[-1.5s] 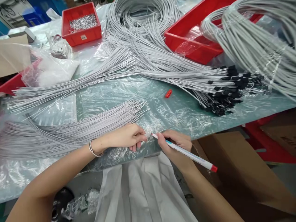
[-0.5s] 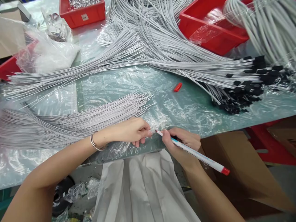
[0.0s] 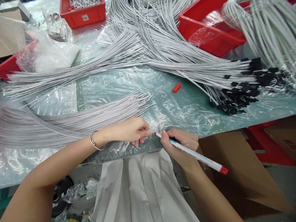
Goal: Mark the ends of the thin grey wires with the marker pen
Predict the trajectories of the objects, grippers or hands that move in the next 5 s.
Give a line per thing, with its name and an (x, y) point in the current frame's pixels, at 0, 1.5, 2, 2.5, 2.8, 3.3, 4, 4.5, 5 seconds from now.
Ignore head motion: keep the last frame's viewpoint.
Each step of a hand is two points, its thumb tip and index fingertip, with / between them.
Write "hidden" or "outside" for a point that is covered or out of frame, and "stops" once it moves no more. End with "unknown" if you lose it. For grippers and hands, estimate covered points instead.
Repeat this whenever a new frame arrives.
white marker pen with red end: (191, 153) hidden hidden (200, 135) (213, 144) (215, 147) (214, 146) (180, 154) (178, 158)
small bunch of thin grey wires: (80, 135) (32, 46) hidden hidden hidden hidden hidden hidden hidden
small bunch of thin grey wires: hidden hidden hidden hidden hidden (50, 115) (31, 114) (74, 148) (81, 153)
left hand: (154, 135)/(144, 142) outside (128, 24)/(125, 22) (102, 108)/(99, 110) (102, 103)/(99, 109) (97, 107)/(95, 109) (90, 101)/(85, 109) (117, 150)/(110, 158) (145, 154)/(135, 159)

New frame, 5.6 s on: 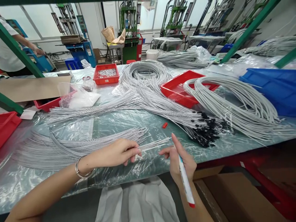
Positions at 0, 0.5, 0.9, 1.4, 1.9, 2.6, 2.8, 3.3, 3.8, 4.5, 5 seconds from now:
white marker pen with red end: (184, 175) (166, 181) (174, 175) (174, 177) (173, 174) (180, 175) (177, 175) (167, 179) (180, 171) (175, 172) (168, 178)
small bunch of thin grey wires: (99, 157) (95, 157) (98, 162) (97, 161) (97, 162) (95, 161) (94, 158) (93, 156) (93, 157) (92, 159) (93, 155)
left hand: (143, 152)/(135, 161) (147, 150)/(141, 159) (152, 162)/(141, 174) (150, 163)/(144, 170) (151, 162)/(144, 171) (151, 155)/(143, 165) (151, 153)/(142, 163) (154, 151)/(149, 161) (156, 153)/(149, 162) (152, 158)/(145, 167) (152, 149)/(144, 158)
right hand: (172, 149)/(170, 134) (159, 156)/(161, 140) (148, 157)/(151, 170) (149, 154)/(157, 171) (149, 152)/(156, 170) (162, 150)/(156, 149) (163, 151)/(162, 136) (156, 152)/(156, 136) (160, 150)/(157, 151) (152, 151)/(159, 162) (158, 152)/(156, 137)

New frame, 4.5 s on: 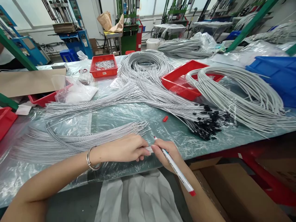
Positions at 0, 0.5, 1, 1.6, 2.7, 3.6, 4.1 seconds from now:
white marker pen with red end: (174, 166) (167, 172) (164, 174) (180, 168) (179, 161) stops
small bunch of thin grey wires: (89, 155) (89, 151) (90, 150) (90, 151) (100, 144) stops
left hand: (151, 152)/(144, 161) (150, 144)/(143, 153) (154, 144)/(148, 154) (153, 146)/(146, 154) (152, 150)/(145, 154) stops
right hand: (151, 145)/(158, 156) (157, 146)/(155, 131) (154, 148)/(157, 133) (167, 145)/(161, 131) (158, 144)/(159, 151) (158, 146)/(160, 155) (159, 146)/(161, 157)

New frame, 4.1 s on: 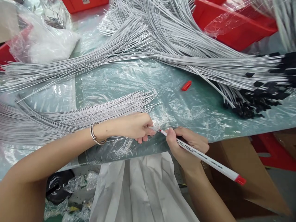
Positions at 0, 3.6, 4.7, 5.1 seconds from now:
white marker pen with red end: (203, 157) hidden (185, 154) (186, 156)
small bunch of thin grey wires: hidden hidden (38, 112) (59, 143)
left hand: (157, 134)/(146, 140) (97, 97)/(93, 97) (91, 96)/(89, 104) (110, 130)/(105, 139)

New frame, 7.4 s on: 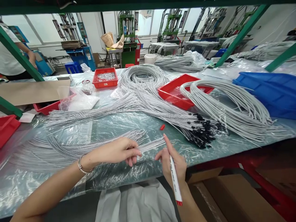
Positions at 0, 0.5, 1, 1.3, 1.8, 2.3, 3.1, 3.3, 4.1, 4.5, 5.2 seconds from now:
white marker pen with red end: (174, 174) (163, 177) (172, 180) (180, 176) (173, 172) (172, 172) (175, 175) (165, 177) (176, 175) (171, 170) (171, 176)
left hand: (145, 154)/(136, 162) (151, 155)/(141, 163) (152, 154)/(141, 163) (151, 155)/(140, 164) (151, 165)/(145, 168) (151, 161)/(145, 168) (151, 151)/(144, 160) (152, 150)/(145, 159) (154, 152)/(150, 161) (148, 160)/(158, 140) (147, 165)/(160, 142)
right hand: (164, 149)/(163, 133) (158, 155)/(162, 140) (161, 154)/(160, 139) (159, 155)/(155, 146) (150, 152)/(156, 167) (150, 153)/(158, 166) (159, 150)/(153, 141) (154, 153)/(150, 139) (159, 152)/(155, 149) (147, 153)/(149, 166) (148, 158)/(150, 170)

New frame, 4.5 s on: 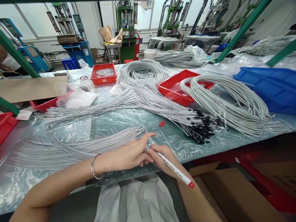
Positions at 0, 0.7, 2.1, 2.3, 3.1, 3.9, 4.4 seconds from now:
left hand: (148, 156)/(157, 136) (146, 161)/(160, 138) (137, 148)/(136, 154) (137, 151)/(135, 156) (148, 158)/(142, 165) (151, 153)/(145, 162) (148, 157)/(143, 164)
right hand: (147, 149)/(149, 162) (147, 154)/(149, 166) (148, 148)/(155, 157) (147, 148)/(154, 158) (146, 151)/(155, 161) stops

